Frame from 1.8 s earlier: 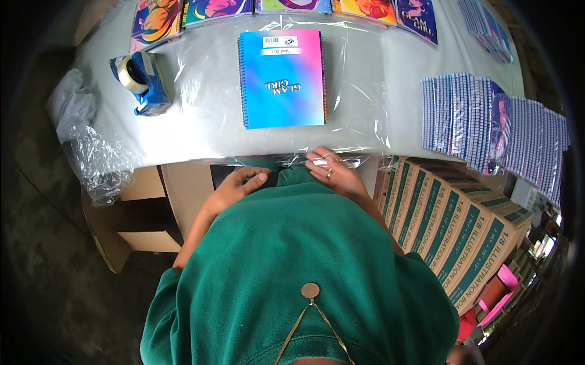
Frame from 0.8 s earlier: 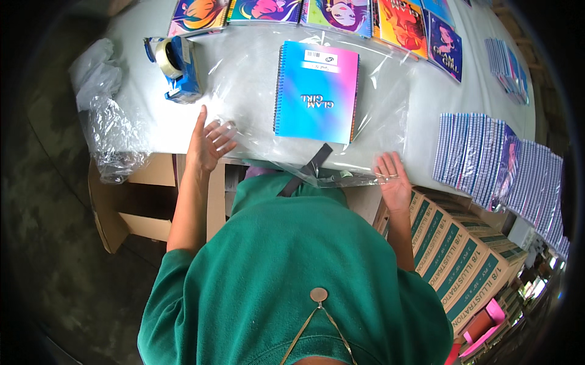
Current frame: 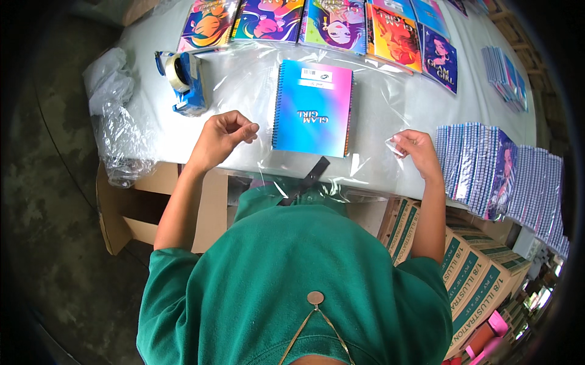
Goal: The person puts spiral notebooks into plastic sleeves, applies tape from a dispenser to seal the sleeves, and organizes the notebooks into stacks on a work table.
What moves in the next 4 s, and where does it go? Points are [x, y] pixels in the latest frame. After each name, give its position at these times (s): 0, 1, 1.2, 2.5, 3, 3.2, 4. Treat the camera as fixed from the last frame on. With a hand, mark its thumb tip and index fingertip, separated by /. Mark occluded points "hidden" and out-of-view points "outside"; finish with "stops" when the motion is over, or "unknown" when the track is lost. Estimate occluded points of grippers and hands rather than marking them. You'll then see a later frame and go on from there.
left hand: [253, 126]/[251, 131] [311, 135]/[314, 99] [282, 81]/[279, 48] [350, 64]/[345, 50] [305, 102]/[298, 75] [308, 109]/[307, 78] [316, 218]/[329, 198]
right hand: [396, 137]/[392, 140] [306, 117]/[310, 122] [296, 116]/[304, 119] [299, 117]/[305, 117] [315, 110]/[309, 112] [299, 114]/[305, 118] [303, 125]/[307, 128]

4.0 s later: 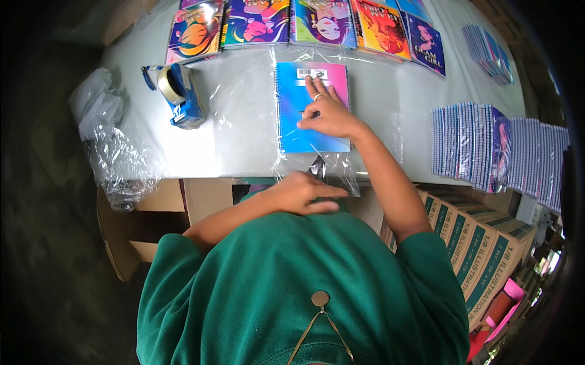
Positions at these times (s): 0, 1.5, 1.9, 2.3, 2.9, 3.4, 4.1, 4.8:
stack of spiral notebooks with blue-pink cover: [313, 107] [313, 107] [311, 108] [328, 94] [331, 99] [329, 85] stops
clear plastic wrapping sheet: [314, 121] [311, 121] [311, 117] [328, 99] [339, 103] [332, 87] [321, 89] [320, 91]
left hand: [332, 215]/[341, 193] [298, 111]/[270, 107] [284, 86]/[274, 77] [281, 64]/[290, 56] [256, 43]/[280, 58] [220, 73]/[236, 15] [335, 101]/[333, 71] outside
right hand: [306, 125]/[310, 127] [310, 124]/[305, 84] [339, 96]/[344, 78] [366, 78]/[362, 70] [392, 83]/[389, 73] [377, 98]/[396, 67] [350, 82]/[379, 63] [326, 100]/[323, 78]

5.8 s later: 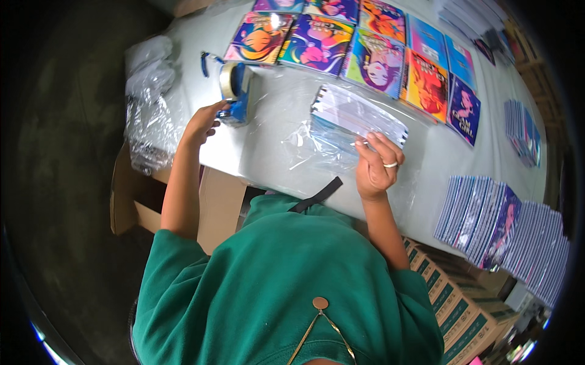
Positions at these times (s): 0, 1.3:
left hand: [223, 103]/[226, 108] [356, 173]/[342, 183]
right hand: [358, 143]/[358, 143] [327, 125]/[347, 80]

